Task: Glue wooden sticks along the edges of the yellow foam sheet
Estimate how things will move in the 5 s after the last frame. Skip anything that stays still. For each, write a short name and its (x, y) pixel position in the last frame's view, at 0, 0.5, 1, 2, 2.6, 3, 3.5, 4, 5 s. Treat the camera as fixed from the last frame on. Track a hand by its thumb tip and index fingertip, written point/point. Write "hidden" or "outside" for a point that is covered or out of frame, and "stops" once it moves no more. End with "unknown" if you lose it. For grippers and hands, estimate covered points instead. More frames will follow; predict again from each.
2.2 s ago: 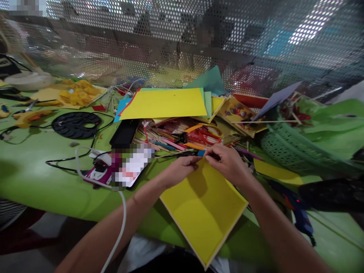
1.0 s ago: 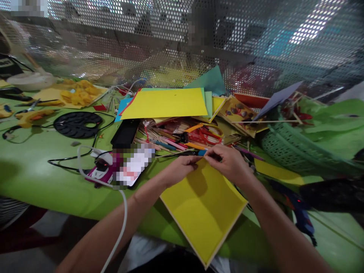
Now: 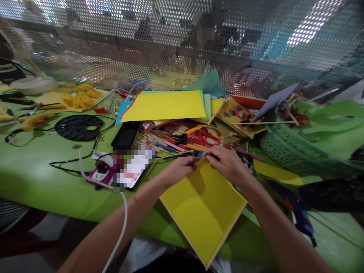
left hand: (195, 173)/(208, 162) (196, 171)/(207, 161) (198, 168)/(204, 160) (200, 172)/(208, 166) (198, 173)/(208, 167) (200, 169)/(203, 165) (195, 163)/(195, 165) (195, 157)/(192, 164) (193, 163)/(195, 165)
right hand: (208, 156)/(203, 158) (207, 156)/(205, 159) (224, 153)/(223, 163) (210, 158)/(207, 161) (210, 160)/(208, 163) (209, 159)/(210, 162) (205, 164)/(206, 166) (206, 163)/(207, 166) (201, 168)/(201, 170)

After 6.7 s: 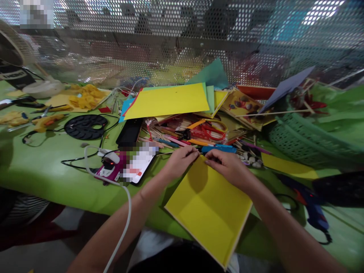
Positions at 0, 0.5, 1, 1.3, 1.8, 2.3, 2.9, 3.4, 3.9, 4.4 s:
yellow foam sheet edged with wooden sticks: (209, 209) (208, 209) (210, 205) (213, 198) (209, 203) (206, 208) (215, 188) (205, 204) (206, 218) (205, 217)
left hand: (198, 153)/(197, 159) (194, 157)/(197, 159) (191, 149)/(189, 157) (195, 149)/(192, 152) (200, 158)/(200, 159) (199, 155)/(198, 157) (182, 138)/(181, 137) (188, 154)/(189, 155) (186, 213)/(190, 192) (186, 214)/(189, 191)
right hand: (206, 160)/(207, 163) (205, 161)/(206, 163) (207, 158)/(209, 161) (212, 154)/(213, 157) (209, 157)/(209, 159) (205, 160)/(206, 163) (224, 153)/(227, 153) (238, 195)/(238, 181) (196, 173)/(192, 173) (185, 170)/(186, 171)

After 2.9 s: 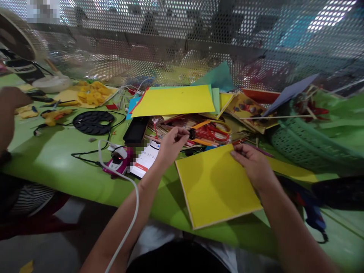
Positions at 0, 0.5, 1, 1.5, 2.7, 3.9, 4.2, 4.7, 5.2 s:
yellow foam sheet edged with wooden sticks: (218, 186) (208, 201) (209, 213) (208, 213) (206, 213) (208, 210) (209, 208) (211, 208) (207, 209)
blue hot glue gun: (304, 199) (304, 199) (304, 199) (304, 199) (304, 199) (314, 200) (332, 200) (272, 186) (234, 172)
left hand: (188, 136)/(188, 136) (194, 152)/(195, 154) (190, 209)/(194, 189) (190, 209)/(193, 188) (189, 207)/(193, 187) (188, 204)/(194, 187) (188, 201)/(194, 185) (188, 203)/(193, 188) (189, 204)/(191, 189)
right hand: (228, 153)/(231, 153) (240, 193)/(241, 181) (200, 171)/(196, 171) (189, 168)/(190, 169) (193, 167)/(192, 169) (311, 203)/(332, 206) (326, 217)/(330, 209) (273, 202)/(268, 196) (228, 185)/(232, 181)

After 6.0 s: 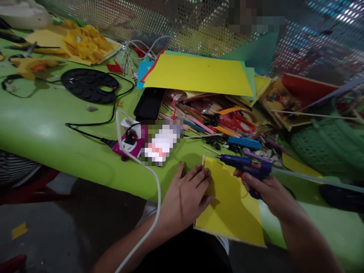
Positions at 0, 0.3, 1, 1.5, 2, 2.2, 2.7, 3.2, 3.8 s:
blue hot glue gun: (250, 168) (243, 166) (239, 167) (238, 167) (239, 167) (238, 167) (240, 168) stops
right hand: (241, 173)/(235, 175) (235, 172)/(233, 177) (231, 174)/(230, 177) (229, 174)/(231, 179) (230, 176)/(234, 181) (229, 175)/(232, 179) (232, 175)/(234, 181) (232, 175)/(235, 182) (235, 176)/(235, 182)

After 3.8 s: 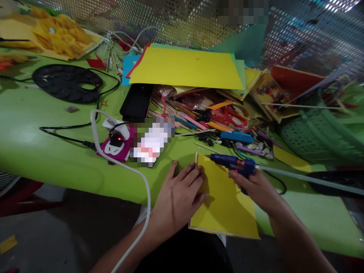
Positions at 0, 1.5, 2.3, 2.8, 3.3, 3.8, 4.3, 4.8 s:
blue hot glue gun: (235, 165) (241, 166) (243, 167) (251, 168) (243, 167) stops
right hand: (228, 173)/(229, 178) (233, 174)/(233, 178) (235, 175)/(237, 181) (241, 175)/(238, 179) (235, 175)/(235, 180) (235, 175)/(238, 182) (239, 176)/(242, 184) (238, 176)/(241, 183)

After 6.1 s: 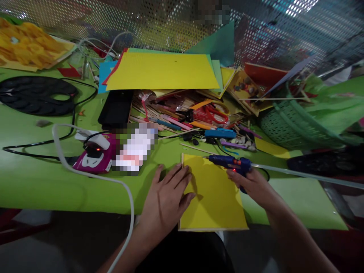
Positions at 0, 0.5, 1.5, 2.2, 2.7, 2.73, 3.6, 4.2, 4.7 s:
blue hot glue gun: (232, 164) (233, 164) (239, 165) (235, 165) (238, 165) (238, 165) (240, 166) (242, 166) (250, 167)
left hand: (193, 192)/(194, 176) (192, 192)/(194, 176) (195, 197)/(197, 177) (198, 197)/(198, 179) (197, 197)/(199, 179) (197, 196)/(199, 179) (197, 196)/(199, 179) stops
right hand: (226, 172)/(230, 178) (227, 172)/(231, 178) (233, 173)/(236, 179) (229, 173)/(231, 180) (232, 173)/(237, 183) (233, 174)/(238, 183) (234, 174)/(242, 185) (236, 174)/(243, 185) (244, 173)/(239, 180)

